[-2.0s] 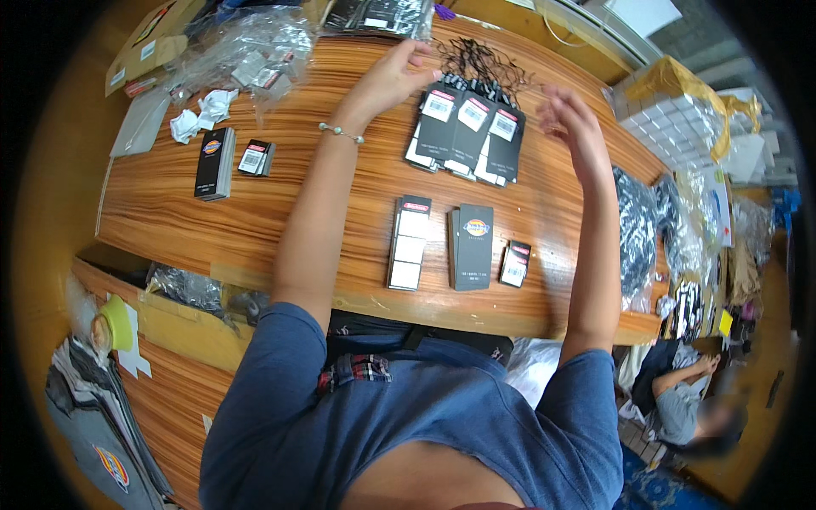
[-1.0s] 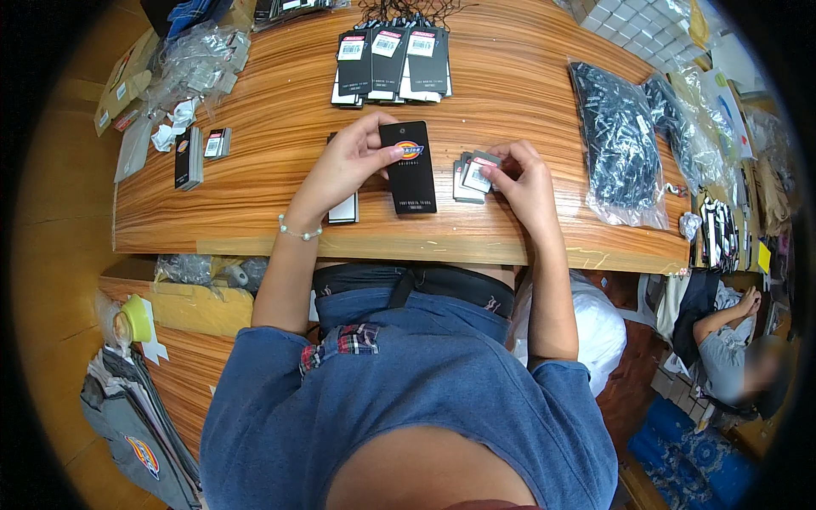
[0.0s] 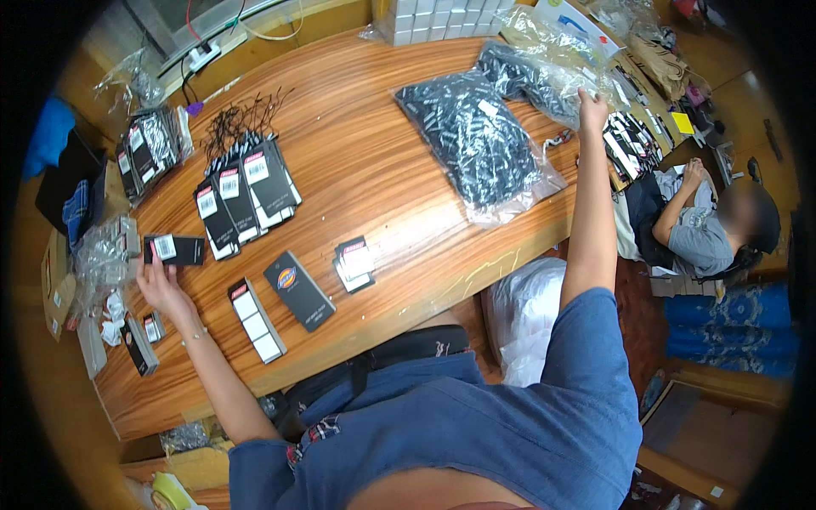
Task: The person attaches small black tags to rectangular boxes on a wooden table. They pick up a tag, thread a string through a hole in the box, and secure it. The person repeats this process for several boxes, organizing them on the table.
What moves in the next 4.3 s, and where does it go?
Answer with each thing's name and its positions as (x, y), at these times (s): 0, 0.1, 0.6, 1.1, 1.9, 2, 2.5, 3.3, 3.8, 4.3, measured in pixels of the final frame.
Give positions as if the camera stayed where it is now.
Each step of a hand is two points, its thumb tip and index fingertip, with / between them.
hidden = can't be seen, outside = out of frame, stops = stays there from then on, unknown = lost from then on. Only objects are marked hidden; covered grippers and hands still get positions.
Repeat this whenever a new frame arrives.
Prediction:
large black logo tag: (176, 250) (175, 255) (165, 262) stops
small barcode tag: (163, 247) (162, 252) stops
open clear bag of black strings: (532, 84) (532, 85) (528, 84) (513, 73) (522, 73) (516, 71) (522, 66) (524, 73) stops
bunch of black seal strings: hidden hidden hidden hidden hidden hidden (573, 58) (588, 59) (600, 59) (606, 55)
left hand: (154, 260)/(143, 258) (154, 266)/(143, 266) (149, 276)/(140, 275) (149, 274)/(140, 274) (151, 271)/(143, 270) stops
right hand: (576, 93)/(581, 93) (578, 96)/(585, 99) (559, 100)/(556, 94) (531, 93)/(538, 85) (560, 78)/(560, 71) (560, 72)/(560, 66) (571, 47)/(577, 54) (600, 47)/(595, 39) (613, 40)/(609, 41) (621, 28)/(615, 25)

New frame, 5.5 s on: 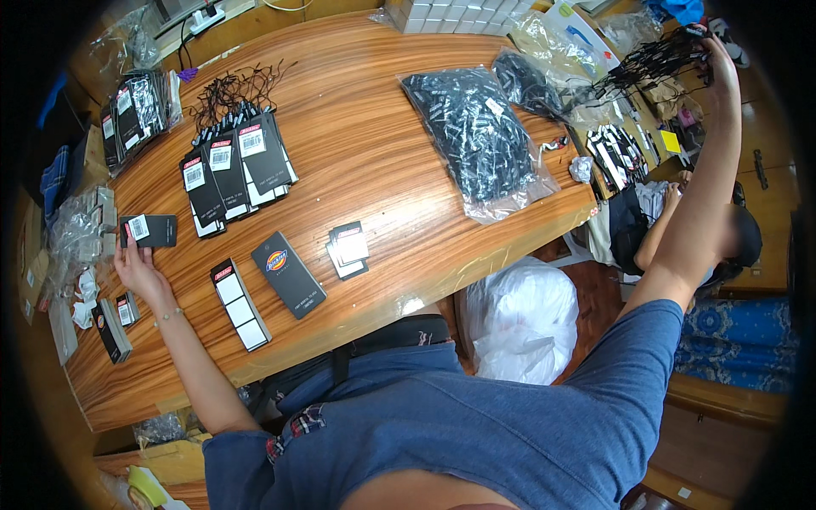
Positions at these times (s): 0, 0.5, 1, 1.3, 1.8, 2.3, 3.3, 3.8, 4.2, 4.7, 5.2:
large black logo tag: (149, 231) (149, 230) (150, 230) (149, 228) (150, 227) (151, 228) (149, 231) (151, 226) (151, 229) (150, 213) (244, 177)
small barcode tag: (138, 228) (137, 228) (138, 226) (138, 226) (139, 223) (138, 225) (137, 226) (140, 222) (139, 224) (140, 210) (253, 170)
open clear bag of black strings: (533, 87) (533, 87) (533, 87) (533, 87) (533, 87) (533, 87) (554, 102) (564, 112) (542, 101) stops
bunch of black seal strings: (653, 62) (607, 84) (546, 118) (503, 145) (443, 170) (422, 181) stops
black string with plastic seal: hidden hidden hidden hidden hidden hidden hidden hidden hidden (528, 66) (251, 130)
left hand: (130, 239)/(123, 239) (132, 237)/(122, 238) (131, 238)/(123, 239) (131, 236)/(122, 237) (132, 236)/(123, 236) (131, 236)/(122, 237) (130, 237)/(123, 237) (130, 238)/(120, 238) (133, 237)/(123, 237) (125, 228)/(115, 221) (244, 159)/(249, 143)

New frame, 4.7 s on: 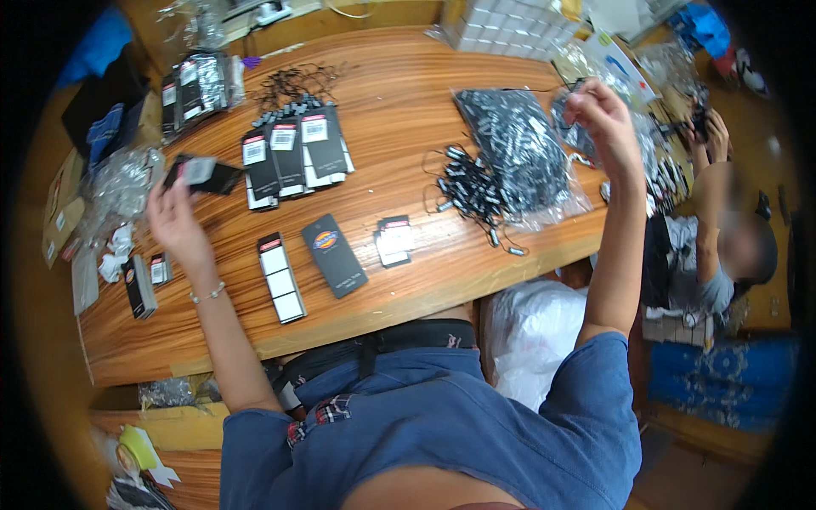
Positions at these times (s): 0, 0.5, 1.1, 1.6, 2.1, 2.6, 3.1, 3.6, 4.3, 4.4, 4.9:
large black logo tag: (207, 176) (313, 152) (295, 128) (277, 92) (265, 94) (280, 95) (273, 78) (267, 81) (342, 128) (339, 115) (347, 127)
small barcode tag: (198, 171) (323, 147) (304, 118) (279, 84) (267, 82) (278, 83) (275, 75) (301, 91) (339, 118) (335, 108) hidden
black string with plastic seal: (570, 88) (327, 111) (299, 61) (347, 55) (299, 97) (303, 102) (299, 107) (284, 91) (349, 68) (347, 64) (352, 61)
left hand: (180, 184)/(170, 176) (316, 135)/(322, 124) (290, 110)/(292, 93) (264, 83)/(259, 66) (256, 80)/(247, 66) (272, 88)/(267, 77) (268, 92)/(269, 77) (259, 88)/(260, 74) (311, 126)/(309, 100) (298, 133)/(296, 106) (277, 265)/(262, 234)
right hand: (574, 98)/(575, 96) (334, 103)/(330, 93) (377, 21)/outside (341, 20)/(336, 18) (293, 71)/(299, 77) (290, 84)/(299, 85) (280, 79)/(278, 92) (284, 70)/(280, 70) outside/(360, 4) outside/(357, 6) (363, 6)/(353, 1)

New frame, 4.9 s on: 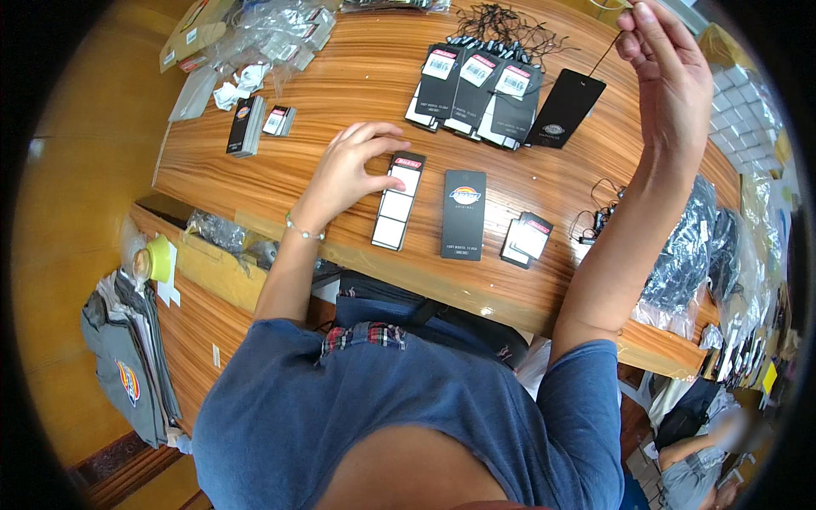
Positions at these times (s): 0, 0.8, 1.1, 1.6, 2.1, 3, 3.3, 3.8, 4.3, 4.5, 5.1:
large black logo tag: (565, 110) (537, 101) (512, 74) (503, 90) (507, 92) (490, 88) (483, 84) (557, 77) (553, 74) (555, 80) (487, 54)
small barcode tag: hidden hidden hidden hidden hidden hidden hidden (551, 60) (553, 58) (554, 60) (534, 66)
long tag with three white labels: (398, 201) (509, 8) (511, 17) (505, 5) (507, 6) outside outside (500, 24) (506, 43) (510, 42) (476, 40)
black string with plastic seal: (607, 51) (572, 54) (553, 56) (546, 60) (548, 61) (526, 33) (526, 40) (589, 17) (602, 20) (589, 20) (520, 22)
left hand: (402, 184)/(405, 147) outside (525, 21)/(528, 1) (521, 21)/outside (519, 27)/(531, 5) (500, 8)/outside (511, 20)/(535, 13) (524, 19)/(529, 8) (542, 42)/(541, 18) (538, 29)/(539, 11) outside
right hand: (646, 8)/outside (572, 11)/outside (555, 18)/(574, 3) (552, 20)/(569, 1) (551, 18)/outside (559, 2)/outside (563, 4)/(551, 2) (685, 26)/(670, 14) (686, 32)/(678, 16) (679, 27)/(666, 7) (558, 9)/outside

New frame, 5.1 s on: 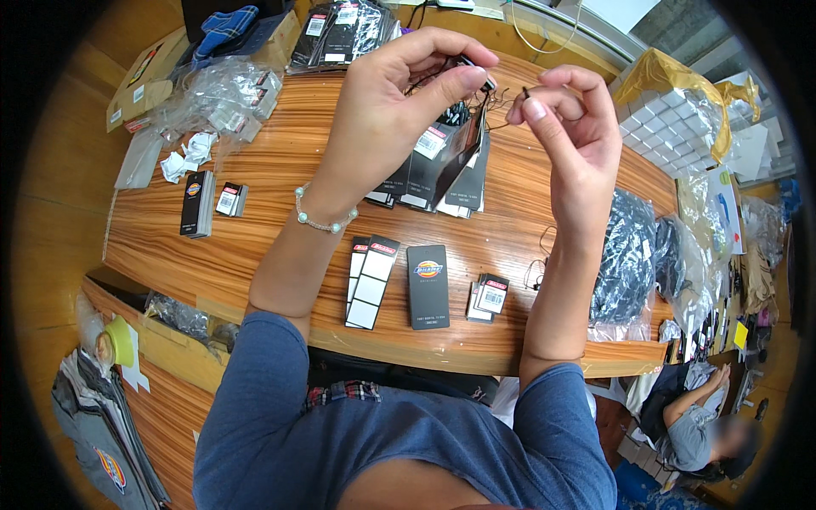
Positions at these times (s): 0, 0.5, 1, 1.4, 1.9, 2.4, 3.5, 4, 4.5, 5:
large black logo tag: (460, 156) (485, 183) (466, 157) (454, 171) (462, 186) (457, 185) (468, 176) (484, 158) (417, 137) (415, 156)
small barcode tag: (501, 163) (486, 178) (471, 172) (458, 167) (463, 184) (458, 184) (472, 171) (501, 145) (425, 112) (415, 138)
long tag with three white labels: (465, 162) (468, 160) (470, 158) (457, 165) (440, 174) (437, 169) hidden (485, 185) (396, 146) (406, 164)
black string with plastic seal: (492, 120) (499, 120) (494, 110) (494, 113) (499, 132) (498, 127) (489, 106) (546, 100) (481, 83) (434, 102)
left hand: (481, 77)/(486, 58) (488, 96)/(490, 71) (486, 94)/(491, 73) (477, 98)/(488, 78) (483, 122)/(500, 102) (475, 117)/(492, 95) (494, 112)/(503, 82) (507, 134)/(514, 102) (418, 100)/(428, 78) (411, 132)/(413, 117)
right hand: (530, 105)/(541, 76) (515, 120)/(530, 96) (513, 116)/(532, 100) (510, 123)/(530, 100) (509, 139)/(529, 103) (511, 140)/(524, 112) (491, 122)/(479, 129) (577, 89)/(557, 77) (531, 70)/(516, 58) (497, 22)/(486, 18)

